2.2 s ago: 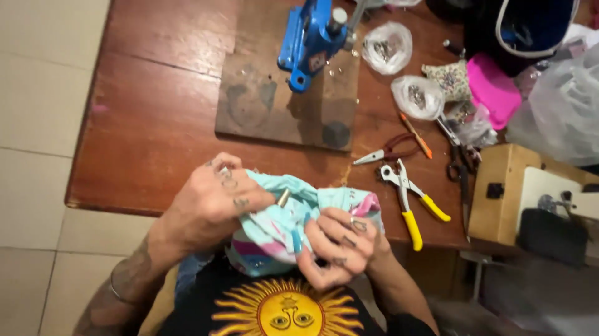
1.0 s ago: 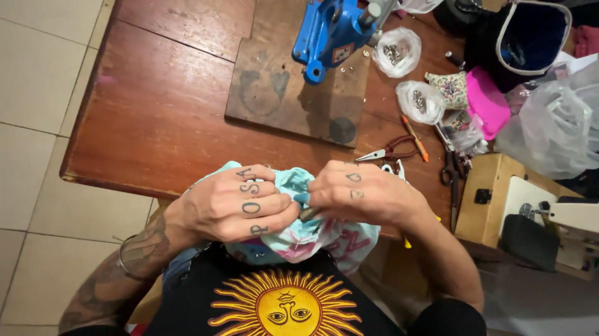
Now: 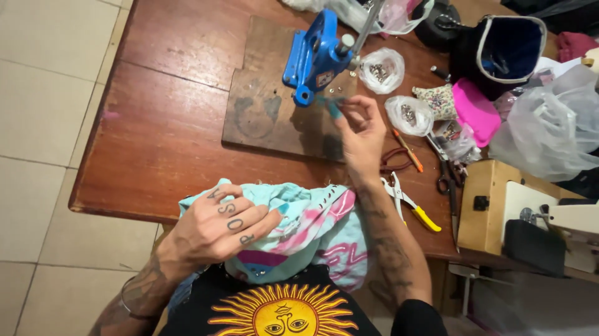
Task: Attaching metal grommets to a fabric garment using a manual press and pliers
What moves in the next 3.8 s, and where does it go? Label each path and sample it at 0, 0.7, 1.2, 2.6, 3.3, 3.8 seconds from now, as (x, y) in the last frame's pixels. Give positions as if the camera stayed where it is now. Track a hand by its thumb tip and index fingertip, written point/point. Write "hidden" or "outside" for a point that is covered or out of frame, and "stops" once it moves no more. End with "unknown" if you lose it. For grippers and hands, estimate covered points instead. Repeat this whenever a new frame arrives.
mint garment with pink painted designs: (292, 231) (297, 241) (285, 241) (300, 234) (291, 207) (300, 196)
small cylindrical metal press die: (341, 103) (320, 98) (306, 95) stops
left hand: (268, 219)/(278, 213) (280, 226)/(286, 222) (284, 211)/(291, 194) (288, 181)/(294, 175) (281, 141)/(273, 155) (283, 138)/(278, 150)
right hand: (333, 114)/(343, 97) (299, 99)/(306, 93) (323, 219)/(316, 162) (334, 176)/(332, 166) (323, 159)/(328, 150) (355, 113)/(357, 112)

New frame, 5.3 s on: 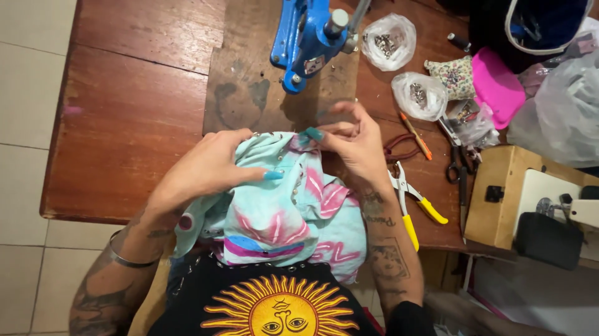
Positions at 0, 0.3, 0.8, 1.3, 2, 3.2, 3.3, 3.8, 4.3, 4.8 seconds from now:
mint garment with pink painted designs: (281, 207) (283, 214) (285, 217) (276, 227) (275, 235) (244, 237) (242, 236) (235, 240) (241, 242) (245, 247)
left hand: (271, 178)/(250, 161) (272, 181)/(255, 171) (264, 183)/(260, 167) (255, 213)/(252, 207) (251, 236)/(248, 242) (257, 254)/(240, 265) (257, 258)/(242, 263) (250, 260)/(234, 272) (240, 249)/(225, 275) (230, 245)/(215, 282)
right hand: (313, 136)/(330, 115) (308, 120)/(315, 111) (314, 122)/(316, 111) (311, 197)/(295, 193) (330, 209)/(340, 206) (299, 225)/(292, 220) (298, 224)/(293, 222) (296, 229)/(279, 226) (282, 243)/(278, 230) (278, 249)/(277, 230)

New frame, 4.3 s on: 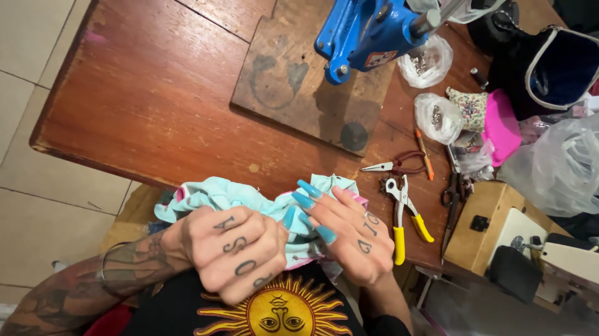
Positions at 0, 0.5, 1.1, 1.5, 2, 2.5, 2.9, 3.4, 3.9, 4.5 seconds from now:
mint garment with pink painted designs: (276, 219) (281, 226) (286, 230) (289, 230) (287, 228) (282, 234) (294, 220) (298, 215) (306, 208) (302, 211)
left hand: (288, 226)/(258, 251) (280, 220)/(248, 255) (277, 212)/(250, 241) (294, 199)/(270, 199) (296, 200)/(282, 198) (296, 206)/(292, 199) (292, 196)/(285, 186) (323, 206)/(309, 193) (284, 160)/(277, 149) (280, 171)/(277, 160)
right hand: (313, 230)/(308, 215) (308, 235)/(308, 215) (304, 244)/(305, 210) (319, 214)/(321, 210) (315, 200)/(308, 191) (313, 207)/(306, 195) (323, 180)/(318, 139) (313, 167)/(318, 150) (452, 146)/(455, 144) (423, 65)/(428, 56)

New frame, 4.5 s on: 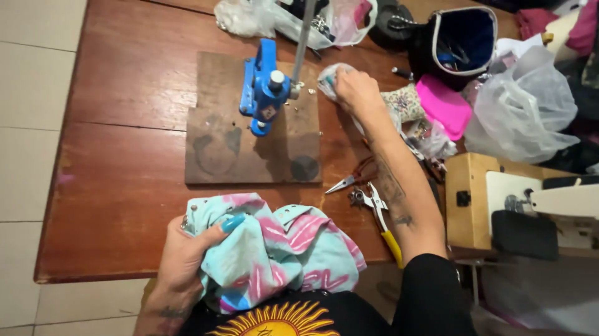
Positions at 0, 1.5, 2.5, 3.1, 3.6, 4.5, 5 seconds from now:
mint garment with pink painted designs: (267, 250) (259, 253) (256, 257) (257, 272) (249, 289) (258, 280) (262, 279)
small silver grommet: hidden (283, 165) (269, 187) hidden hidden hidden hidden
left hand: (234, 223)/(232, 214) (242, 222)/(233, 218) (240, 227)/(229, 228) (257, 248)/(233, 256) (262, 260)/(242, 265) (261, 271)/(247, 275) (269, 273)/(244, 281)
right hand: (342, 84)/(344, 76) (294, 159)/(297, 150) (280, 184)/(279, 179) (265, 249)/(269, 242) (263, 263)/(271, 256) (268, 274)/(283, 263) (275, 278)/(281, 272)

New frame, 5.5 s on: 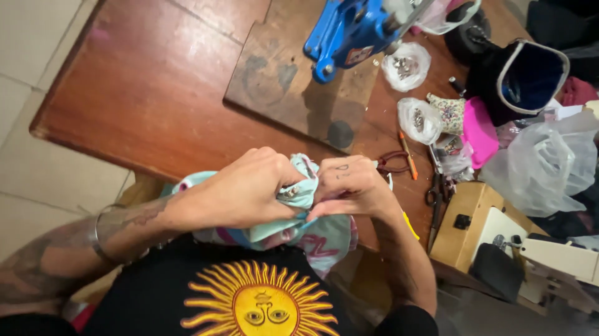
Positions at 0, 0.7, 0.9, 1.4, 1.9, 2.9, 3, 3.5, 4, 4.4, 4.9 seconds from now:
mint garment with pink painted designs: (288, 219) (294, 176) (289, 168) (285, 155) (286, 143) (281, 140) (282, 143) (287, 134) (285, 143) (289, 140) (288, 135)
left hand: (298, 212)/(276, 204) (322, 124)/(315, 116) (322, 91)/(317, 93) (323, 50)/(314, 57) (324, 34)/(311, 43) (327, 39)/(312, 49) (324, 39)/(311, 48) (336, 37)/(314, 50) (315, 40)/(309, 45) (336, 53)/(316, 45) (335, 45)/(318, 28)
right hand: (309, 218)/(319, 211) (355, 109)/(347, 113) (356, 91)/(353, 96) (348, 67)/(347, 72) (346, 62)/(350, 62) (345, 73)/(346, 75) (347, 72)/(346, 68) (357, 51)/(383, 36) (350, 57)/(370, 44) (348, 64)/(360, 57) (357, 44)/(373, 47)

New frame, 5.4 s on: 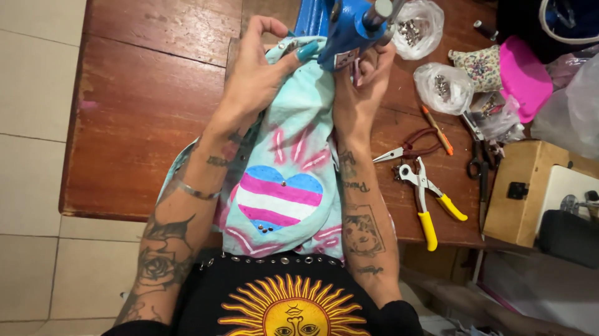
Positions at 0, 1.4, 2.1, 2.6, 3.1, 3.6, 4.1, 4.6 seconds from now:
mint garment with pink painted designs: (288, 161) (287, 161) (288, 163) (296, 185) (294, 185) (289, 185) (285, 184) (291, 183)
metal lever of the blue hand press: (396, 9) (396, 9) (396, 9) (396, 9) outside (410, 98) (383, 124) outside
left hand: (309, 49)/(285, 34) (309, 51)/(286, 38) (303, 54)/(285, 43) (305, 54)/(286, 46) (299, 58)/(281, 49) (300, 57)/(278, 50) (300, 56)/(280, 48) (301, 59)/(283, 43)
right hand: (336, 52)/(363, 45) (342, 49)/(365, 52) (335, 57)/(342, 57) unknown

